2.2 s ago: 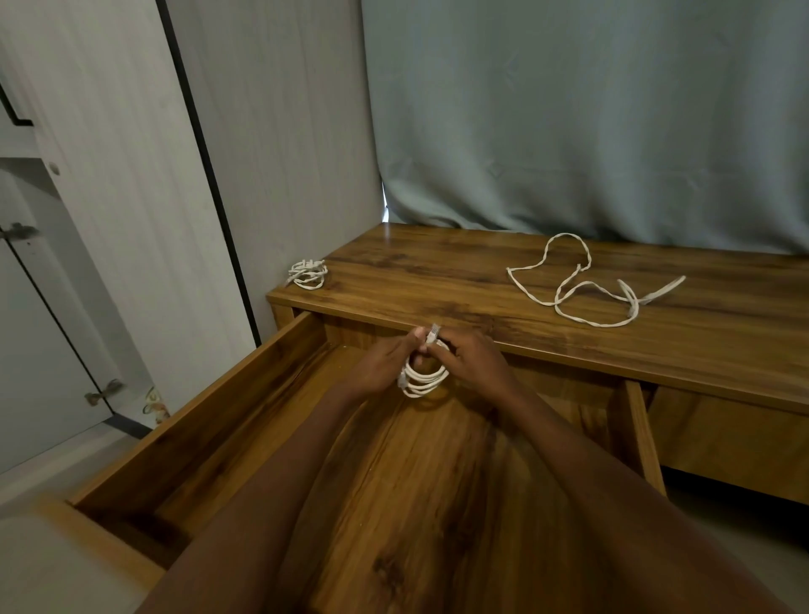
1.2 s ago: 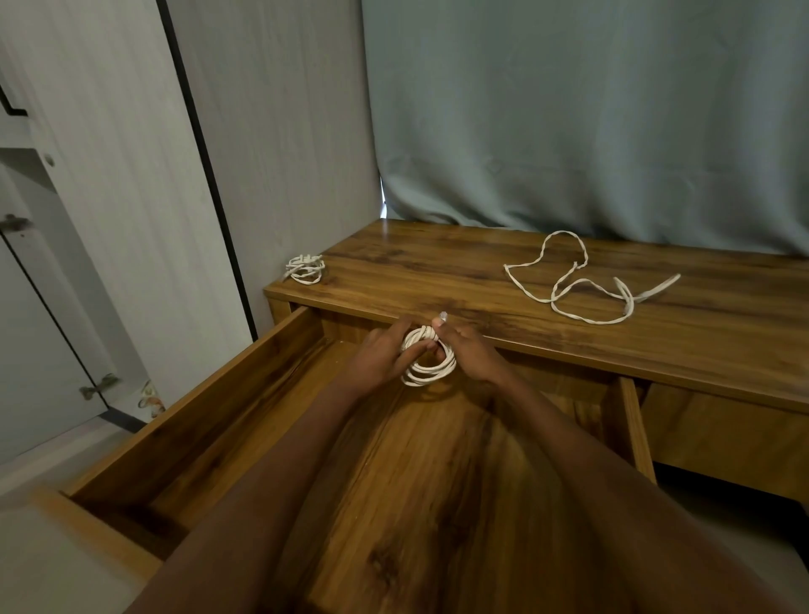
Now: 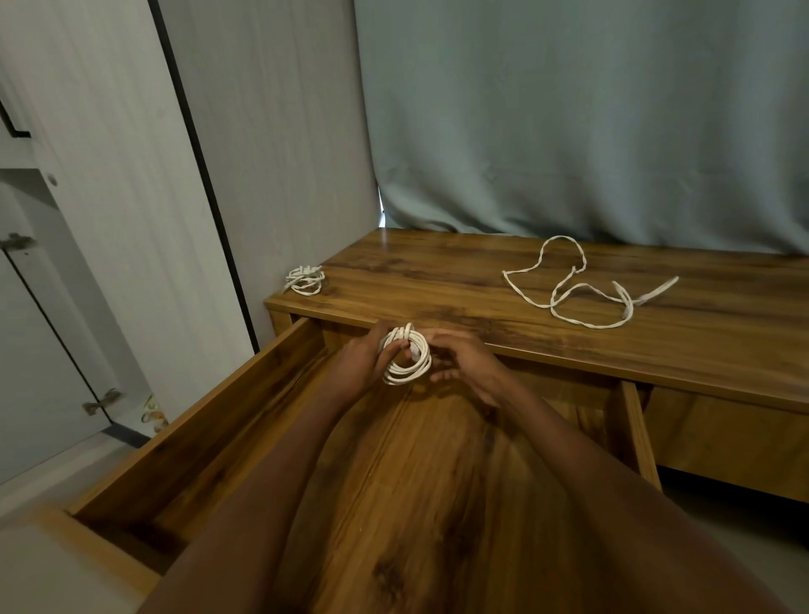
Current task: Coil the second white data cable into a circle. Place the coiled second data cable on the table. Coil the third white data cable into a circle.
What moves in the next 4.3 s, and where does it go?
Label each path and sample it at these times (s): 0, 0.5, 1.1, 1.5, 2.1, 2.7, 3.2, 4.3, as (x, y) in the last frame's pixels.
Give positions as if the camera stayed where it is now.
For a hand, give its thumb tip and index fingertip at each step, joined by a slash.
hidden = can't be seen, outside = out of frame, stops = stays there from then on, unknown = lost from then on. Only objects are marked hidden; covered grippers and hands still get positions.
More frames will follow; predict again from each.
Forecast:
white data cable: (406, 354) (383, 345) (348, 297) (341, 272) (334, 266) stops
left hand: (401, 341)/(398, 327) (381, 330)/(381, 315) (323, 291)/(312, 285) (320, 306)/(312, 297) (336, 306)/(329, 297) (342, 310)/(336, 301) (347, 307)/(341, 301) (469, 344)/(466, 334)
right hand: (427, 341)/(411, 334) (396, 331)/(390, 326) (370, 289)/(369, 295) (362, 266)/(364, 269) (355, 259)/(355, 265) (333, 267)/(343, 258) (357, 272)/(360, 269) (564, 338)/(552, 323)

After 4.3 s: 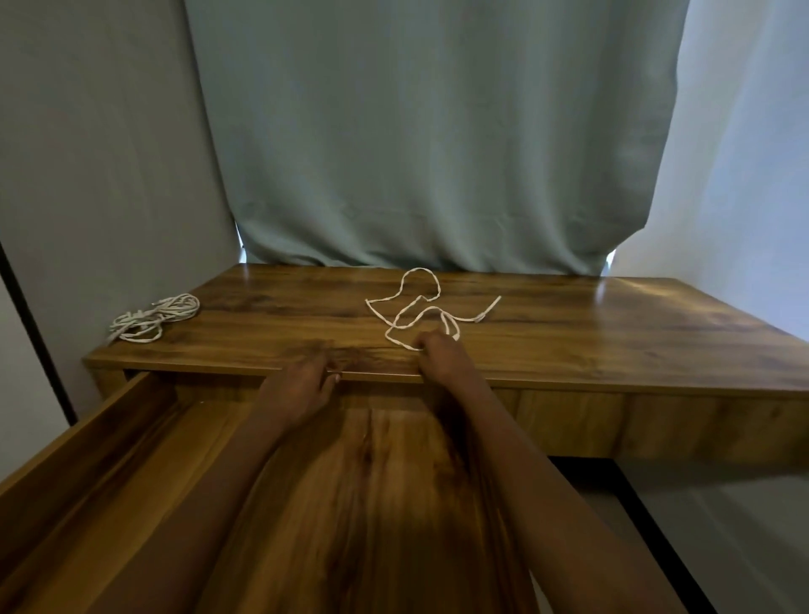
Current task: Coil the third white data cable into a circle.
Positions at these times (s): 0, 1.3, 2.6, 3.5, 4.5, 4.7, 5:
white data cable: (423, 313) (388, 316) (364, 344) (361, 346) (361, 375) (342, 374) (301, 369)
left hand: (337, 375)/(334, 366) (315, 392)/(309, 387) (149, 351)/(167, 349) (241, 339)/(233, 359) (281, 363)/(259, 397) (267, 346)/(247, 372) (190, 326)/(200, 340)
right hand: (423, 358)/(412, 345) (330, 357)/(322, 353) (266, 413)/(274, 415) (311, 364)/(302, 358) (312, 365)/(333, 363) (303, 367)/(308, 358) (294, 388)/(288, 373)

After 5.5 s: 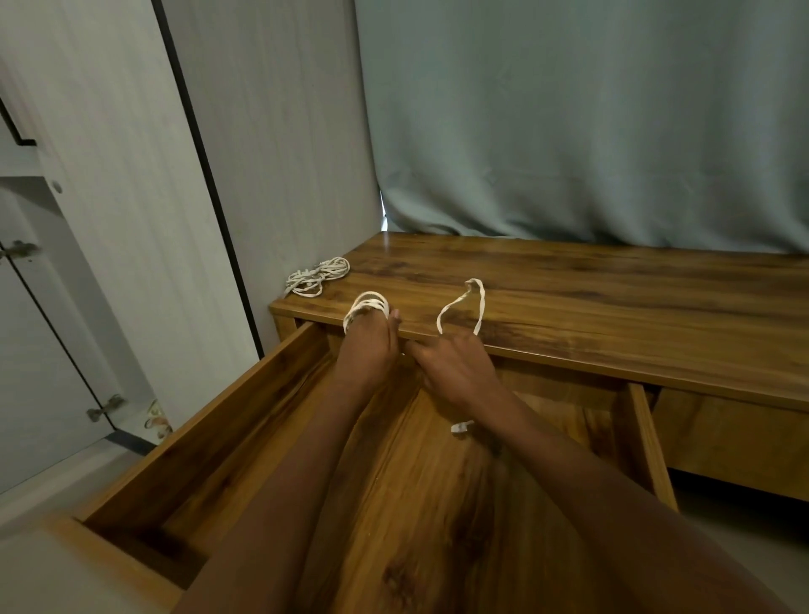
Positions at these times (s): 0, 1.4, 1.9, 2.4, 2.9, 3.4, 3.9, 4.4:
white data cable: (411, 319) (386, 349) (431, 349) (427, 346) (359, 322) (413, 351) (391, 332) (340, 316)
left hand: (395, 309)/(390, 331) (335, 283)/(348, 296) (423, 326)/(406, 374) (422, 311)/(406, 336) (346, 288)/(362, 300) (417, 324)/(408, 371) (387, 290)/(369, 323) (357, 292)/(366, 317)
right hand: (422, 362)/(417, 356) (411, 361)/(403, 349) (444, 333)/(446, 325) (431, 346)/(435, 344) (399, 367)/(390, 365) (420, 353)/(438, 347) (423, 343)/(429, 365) (409, 368)/(397, 360)

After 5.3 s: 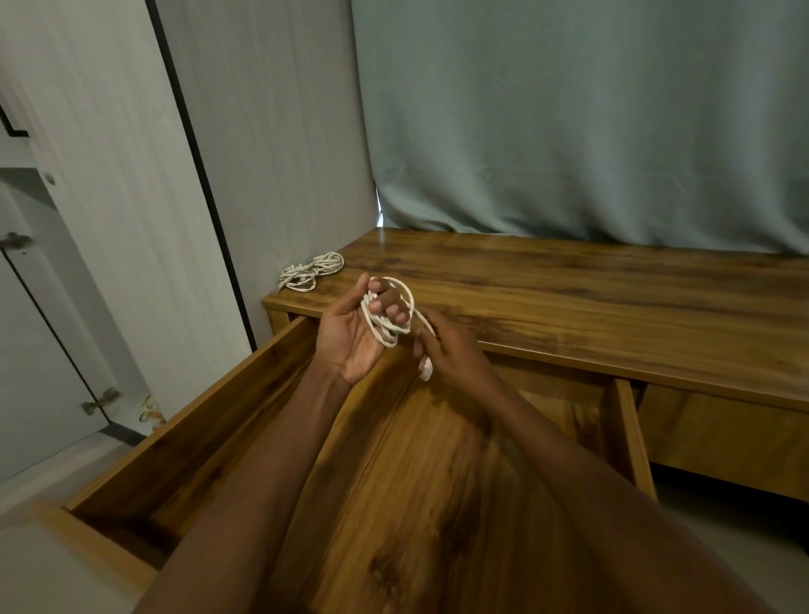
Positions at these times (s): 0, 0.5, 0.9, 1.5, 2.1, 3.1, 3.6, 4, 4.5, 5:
white data cable: (389, 314) (361, 314) (375, 313) (382, 308) (394, 310) (403, 322) (408, 322) (413, 342) (421, 344) (424, 329)
left hand: (373, 278)/(384, 290) (335, 283)/(349, 289) (352, 284)/(365, 293) (363, 281)/(368, 297) (381, 290)/(381, 306) (395, 314)/(407, 311) (398, 297)/(396, 324) (413, 317)/(400, 347) (414, 338)/(424, 348) (411, 316)/(417, 291)
right hand: (419, 323)/(410, 307) (396, 333)/(384, 327) (383, 338)/(402, 324) (406, 322)/(425, 321) (419, 330)/(433, 309) (421, 333)/(435, 320) (438, 327)/(430, 322) (437, 322)/(423, 327) (426, 335)/(428, 343) (440, 317)/(434, 330)

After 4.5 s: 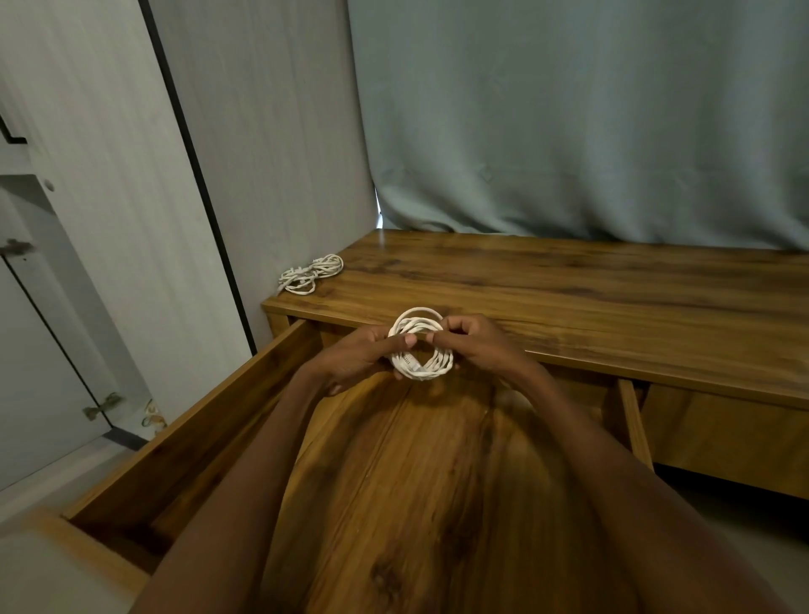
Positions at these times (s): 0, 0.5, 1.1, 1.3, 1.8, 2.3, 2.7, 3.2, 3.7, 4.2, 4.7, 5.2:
white data cable: (421, 346) (423, 331) (439, 338) (434, 337) (425, 335) (433, 341) (430, 340) (428, 355) (433, 361) (443, 362) (428, 356) (421, 345)
left hand: (414, 340)/(424, 350) (410, 319)/(416, 293) (425, 325)/(439, 301) (421, 325)/(429, 296) (408, 325)/(406, 292) (418, 328)/(424, 302) (416, 328)/(426, 321) (420, 338)/(428, 334) (428, 348)/(423, 333) (441, 348)/(443, 332) (427, 338)/(426, 325) (417, 333)/(418, 318)
right hand: (426, 337)/(428, 345) (439, 318)/(434, 332) (461, 311)/(457, 302) (450, 318)/(448, 306) (425, 334)/(420, 313) (432, 330)/(431, 318) (423, 338)/(424, 310) (426, 335)/(422, 331) (441, 313)/(448, 321) (453, 319)/(448, 317) (439, 357)/(427, 330) (439, 348)/(422, 319)

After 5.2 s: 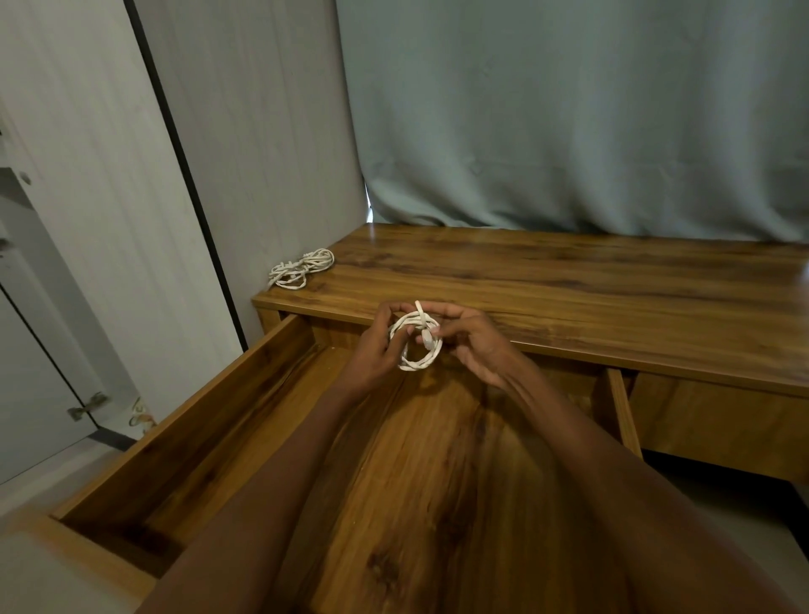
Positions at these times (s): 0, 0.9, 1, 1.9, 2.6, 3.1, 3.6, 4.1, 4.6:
white data cable: (415, 338) (410, 342) (415, 341) (444, 355) (418, 344) (423, 342) (418, 343) (423, 350) (427, 349)
left hand: (410, 326)/(411, 311) (408, 327)/(409, 327) (411, 326)/(415, 322) (440, 344)/(446, 323) (417, 332)/(421, 314) (417, 329)/(423, 311) (414, 327)/(416, 320) (420, 342)/(418, 331) (422, 338)/(425, 322)
right hand: (432, 340)/(415, 312) (417, 329)/(413, 306) (420, 325)/(414, 309) (449, 312)/(448, 306) (427, 342)/(413, 328) (420, 348)/(412, 317) (425, 324)/(418, 305) (436, 308)/(427, 314) (435, 309)/(433, 315)

